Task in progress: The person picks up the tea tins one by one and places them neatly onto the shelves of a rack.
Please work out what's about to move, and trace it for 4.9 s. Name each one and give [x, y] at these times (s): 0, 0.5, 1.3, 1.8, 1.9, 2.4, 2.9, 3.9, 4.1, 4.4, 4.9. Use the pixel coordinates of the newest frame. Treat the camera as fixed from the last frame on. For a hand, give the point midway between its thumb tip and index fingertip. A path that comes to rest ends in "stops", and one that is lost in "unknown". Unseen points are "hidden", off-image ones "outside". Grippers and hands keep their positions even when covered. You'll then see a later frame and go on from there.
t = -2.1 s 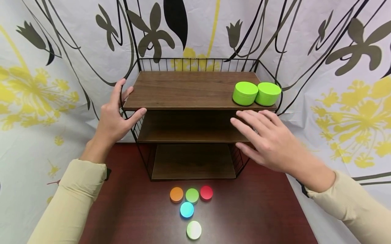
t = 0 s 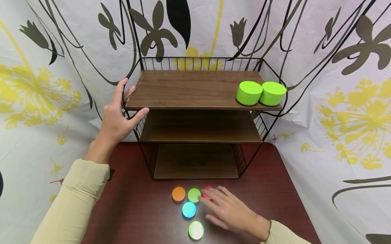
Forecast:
green round tea tin: [196, 230] [196, 230] [196, 230] [196, 230] [196, 230] [196, 230] [196, 231] [197, 228] [199, 222] [201, 215] [204, 201]
right hand: [206, 207] [204, 215] [198, 230] [196, 237] [195, 238] [193, 241] [193, 242] [197, 234] [199, 227] [201, 218] [202, 205]

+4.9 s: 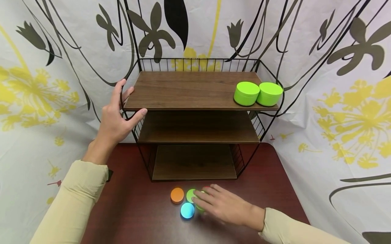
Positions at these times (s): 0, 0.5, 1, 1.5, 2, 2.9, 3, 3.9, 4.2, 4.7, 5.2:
green round tea tin: [202, 201] [204, 184] [205, 176] [203, 167] [203, 159] [210, 124] [212, 119] [219, 97] [220, 96] [221, 95] [222, 93]
right hand: [201, 205] [207, 186] [210, 178] [202, 171] [203, 160] [210, 124] [211, 119] [217, 98] [218, 95] [219, 93] [220, 92]

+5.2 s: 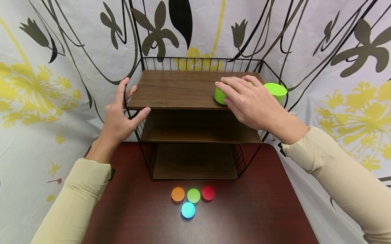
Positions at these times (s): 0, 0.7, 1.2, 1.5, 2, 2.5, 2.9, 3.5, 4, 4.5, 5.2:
right hand: [224, 92] [225, 93] [224, 94] [221, 104] [218, 131] [211, 156] [207, 170] [207, 184] [207, 190] [205, 196] [206, 202]

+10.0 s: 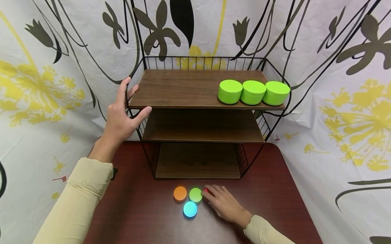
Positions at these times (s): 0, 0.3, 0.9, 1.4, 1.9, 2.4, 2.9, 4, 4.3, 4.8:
red round tea tin: [209, 193] [208, 194] [207, 194] [207, 193] [208, 190] [207, 189] [206, 188] [207, 178] [207, 174] [206, 164]
right hand: [208, 197] [208, 198] [207, 199] [207, 198] [207, 195] [206, 194] [207, 191] [206, 182] [208, 178] [206, 169]

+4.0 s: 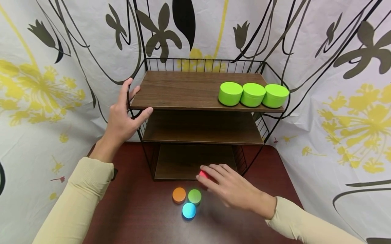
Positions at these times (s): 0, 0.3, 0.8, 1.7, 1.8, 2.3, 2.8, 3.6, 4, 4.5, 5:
red round tea tin: [206, 178] [207, 174] [206, 164] [211, 144] [212, 142] [213, 127] [216, 112] [211, 93] stops
right hand: [206, 183] [208, 179] [206, 170] [209, 148] [210, 145] [211, 129] [213, 112] [208, 93] [205, 93] stops

